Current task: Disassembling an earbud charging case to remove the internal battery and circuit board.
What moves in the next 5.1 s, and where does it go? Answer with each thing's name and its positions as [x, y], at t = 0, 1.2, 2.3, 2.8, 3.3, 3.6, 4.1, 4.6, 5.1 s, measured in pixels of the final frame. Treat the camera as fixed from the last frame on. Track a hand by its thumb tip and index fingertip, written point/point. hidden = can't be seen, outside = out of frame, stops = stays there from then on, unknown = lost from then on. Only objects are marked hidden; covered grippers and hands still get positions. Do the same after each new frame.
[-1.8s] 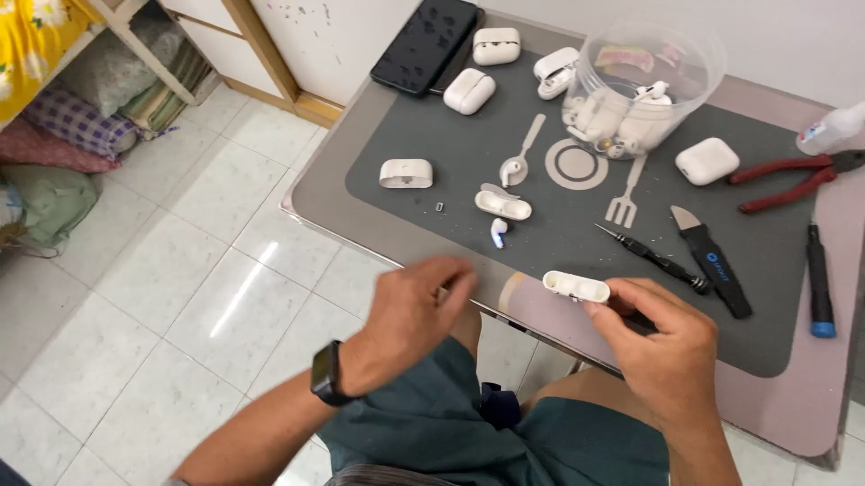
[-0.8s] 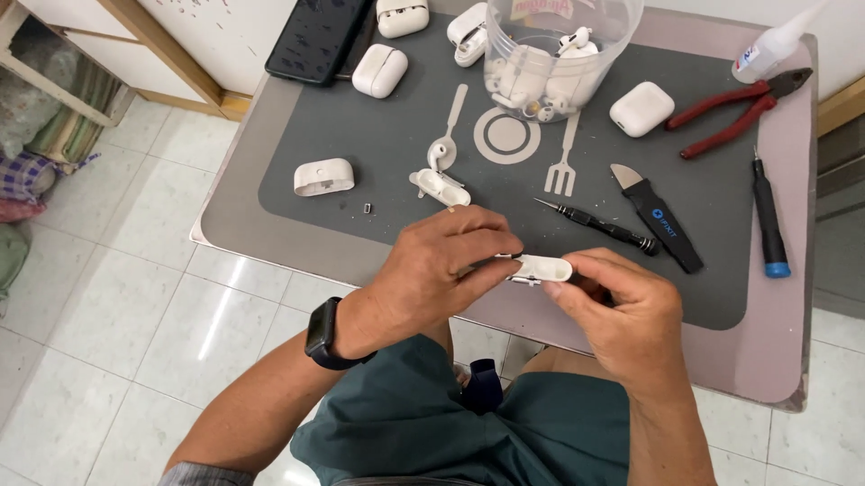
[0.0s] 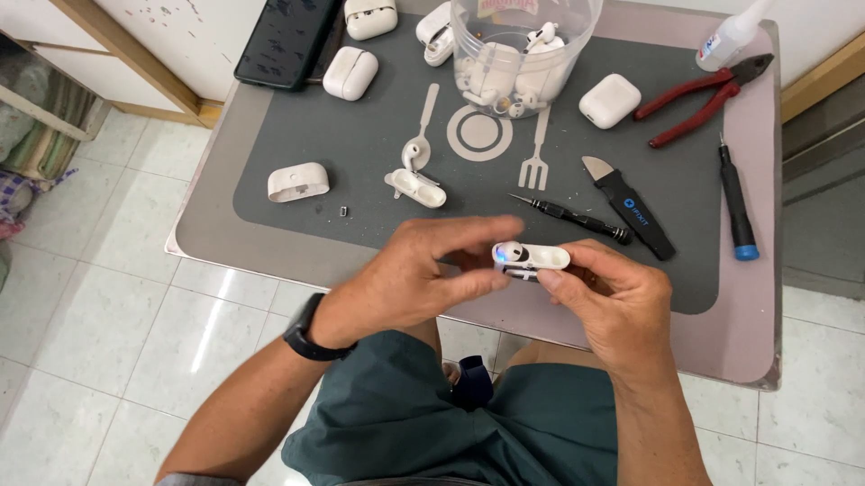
white charging case inner assembly with circuit board: [531, 259] [505, 227] [484, 239] [503, 235] [504, 238] [497, 242] [496, 247] [504, 245] [507, 248]
white earbud with blue light: [510, 252] [485, 224] [466, 228] [477, 229] stops
left hand: [502, 283]/[519, 224] [484, 236]/[491, 213] [478, 231]/[493, 216] [481, 234]/[489, 217] [480, 232]/[490, 217] [481, 234]/[492, 216] [482, 234]/[493, 216] [492, 243]/[494, 216] [495, 243]/[495, 222]
right hand: [543, 274]/[544, 251] [502, 268]/[509, 256] [467, 237]/[474, 229] [506, 245]/[525, 211] [511, 246]/[524, 212] [510, 241]/[512, 226] [513, 244]/[511, 227] [517, 251]/[515, 225] [523, 259]/[521, 224]

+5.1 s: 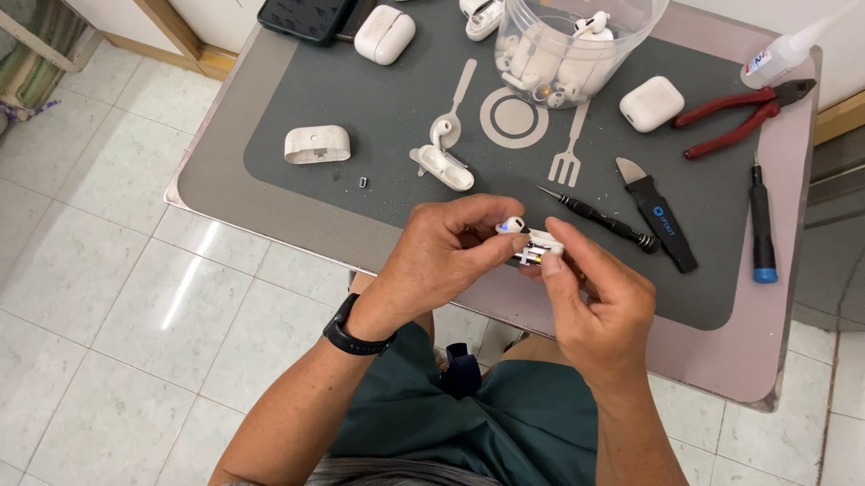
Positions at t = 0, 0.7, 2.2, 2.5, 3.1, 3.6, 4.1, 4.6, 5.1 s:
white charging case inner assembly with circuit board: [534, 246] [535, 243] [546, 239] [544, 233] [543, 238] [552, 246] [555, 245] [560, 242] [550, 254]
white earbud with blue light: [511, 225] [511, 233] [532, 218] [538, 210] [536, 212] [532, 220] [535, 220] [549, 217] [543, 230]
left hand: [522, 239]/[523, 216] [525, 243]/[525, 236] [529, 254]/[533, 195] [539, 251]/[531, 240] [525, 259]/[530, 229] [525, 258]/[533, 239] [529, 258]/[541, 246] [525, 247]/[551, 247] [553, 272]/[558, 251]
right hand: [550, 259]/[553, 223] [535, 259]/[551, 214] [563, 252]/[572, 223] [558, 252]/[567, 228] [570, 242]/[565, 225] [584, 232]/[563, 233] [584, 230]/[565, 236] [598, 242]/[579, 241] [587, 261]/[572, 249]

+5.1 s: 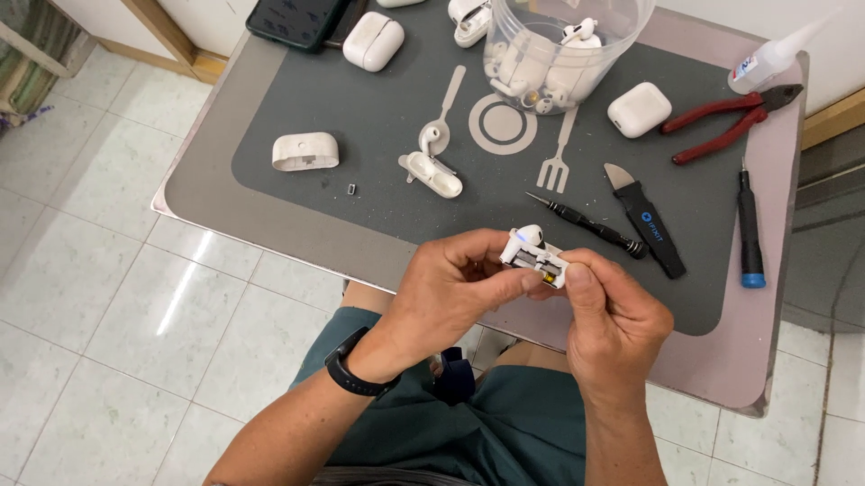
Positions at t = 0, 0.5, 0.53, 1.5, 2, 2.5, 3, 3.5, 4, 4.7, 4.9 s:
white earbud with blue light: [528, 236] [524, 233] [526, 232] [521, 227] [529, 227] [524, 228] [524, 229] [523, 237] [518, 247] stops
left hand: [537, 279]/[543, 257] [532, 281]/[529, 257] [531, 279]/[528, 256] [531, 264]/[524, 279] [529, 240]/[528, 274] [531, 253]/[527, 279] [532, 259]/[529, 285] [534, 281]/[533, 273] [527, 284]/[527, 273] [527, 280]/[529, 260] [527, 280]/[529, 260]
right hand: [572, 268]/[558, 255] [574, 261]/[565, 253] [572, 261]/[563, 253] [549, 257]/[552, 245] [572, 253]/[564, 239] [569, 247]/[564, 233] [569, 252]/[565, 231] [562, 265]/[575, 231] [541, 274]/[563, 229] [541, 275]/[561, 240] [542, 271]/[547, 258]

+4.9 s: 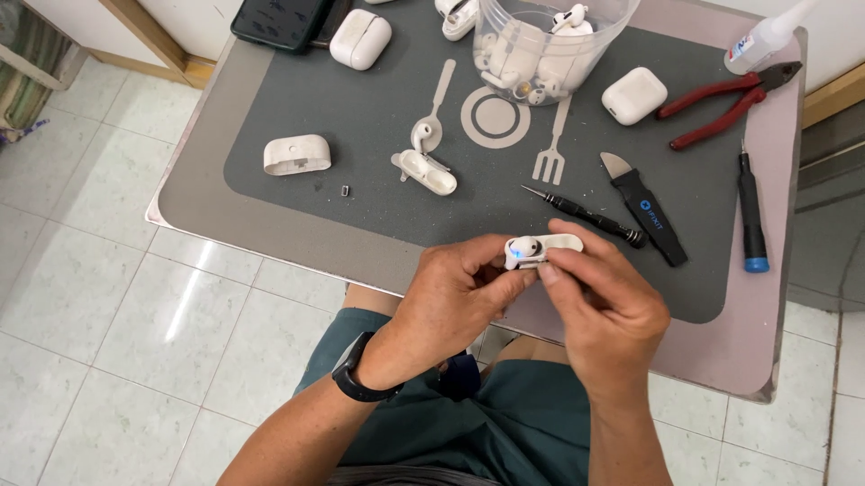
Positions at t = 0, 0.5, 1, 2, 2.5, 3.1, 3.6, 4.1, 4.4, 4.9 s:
white charging case inner assembly with circuit board: [542, 251] [540, 253] [534, 256] [531, 255] [532, 257] [532, 260] [527, 262] [524, 242] [524, 237] [528, 244]
white earbud with blue light: [523, 247] [521, 247] [519, 245] [518, 248] [517, 254] [512, 262] [503, 263] hidden hidden hidden
left hand: [529, 275]/[530, 255] [530, 275]/[515, 293] [529, 278]/[527, 288] [530, 276]/[537, 253] [529, 275]/[531, 242] [517, 270]/[525, 233] [520, 279]/[521, 239] [516, 223]/[520, 228] [519, 216]/[507, 234] [516, 226]/[515, 252]
right hand: [544, 265]/[549, 252] [559, 267]/[547, 258] [548, 269]/[553, 240] [550, 269]/[544, 253] [543, 272]/[545, 250] [543, 275]/[553, 251] [536, 278]/[557, 241] [530, 270]/[557, 220] [538, 260]/[544, 219] [545, 265]/[542, 240]

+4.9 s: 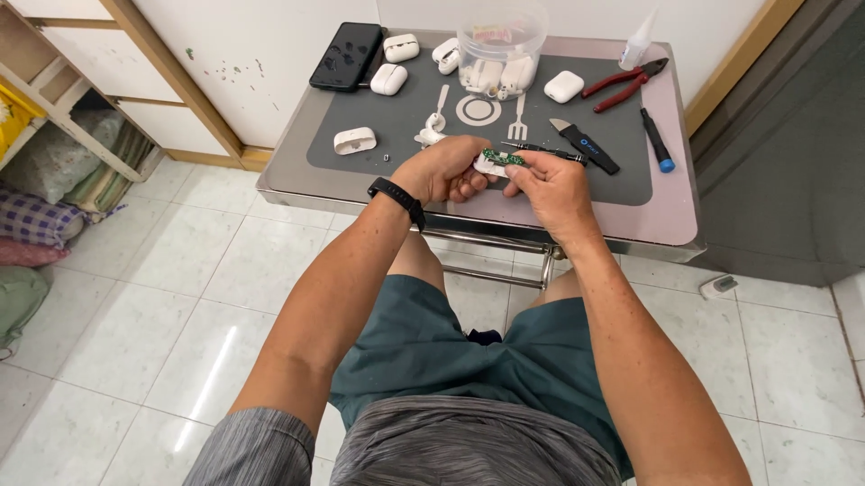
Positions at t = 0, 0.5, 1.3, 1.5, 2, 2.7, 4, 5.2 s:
white charging case inner assembly with circuit board: [499, 163] [499, 166] [501, 185] [502, 217] [506, 310] [475, 330] [477, 320] [465, 314]
left hand: [490, 157]/[493, 176] [495, 155]/[492, 167] [486, 185]/[493, 156] [480, 205]/[492, 183] [486, 283]/[515, 299] [436, 320]/[445, 359] [446, 353]/[448, 328] [448, 344]/[449, 326]
right hand: [511, 169]/[506, 155] [510, 177]/[512, 152] [510, 193]/[516, 178] [520, 225]/[529, 212] [532, 317]/[552, 293] [492, 337]/[508, 307] [477, 334]/[484, 328] [481, 326]/[472, 329]

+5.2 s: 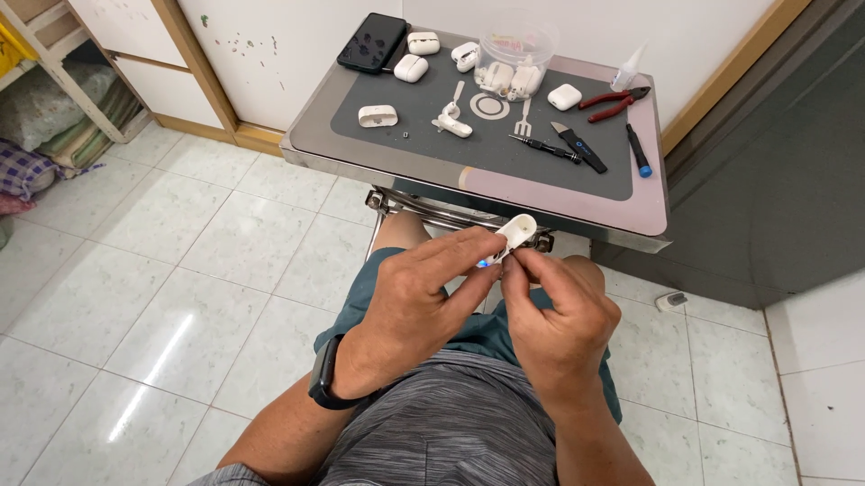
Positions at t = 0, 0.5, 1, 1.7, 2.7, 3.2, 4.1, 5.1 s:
white charging case inner assembly with circuit board: [510, 239] [508, 245] [505, 240] [511, 248] [556, 249] [566, 256] [563, 264] [564, 268]
white earbud with blue light: [487, 261] [487, 249] [485, 251] [491, 240] [545, 227] [553, 230] [551, 235] [554, 259]
left hand: [493, 262]/[502, 239] [493, 262]/[498, 231] [492, 260]/[502, 232] [497, 251]/[506, 223] [547, 237]/[570, 210] [546, 248]/[571, 212] [549, 253]/[571, 217] [542, 277]/[570, 234]
right hand: [517, 255]/[510, 255] [519, 261]/[514, 267] [517, 255]/[513, 257] [519, 264]/[513, 261] [578, 248]/[578, 238] [574, 259]/[581, 248] [575, 263]/[577, 260] [575, 279]/[582, 277]

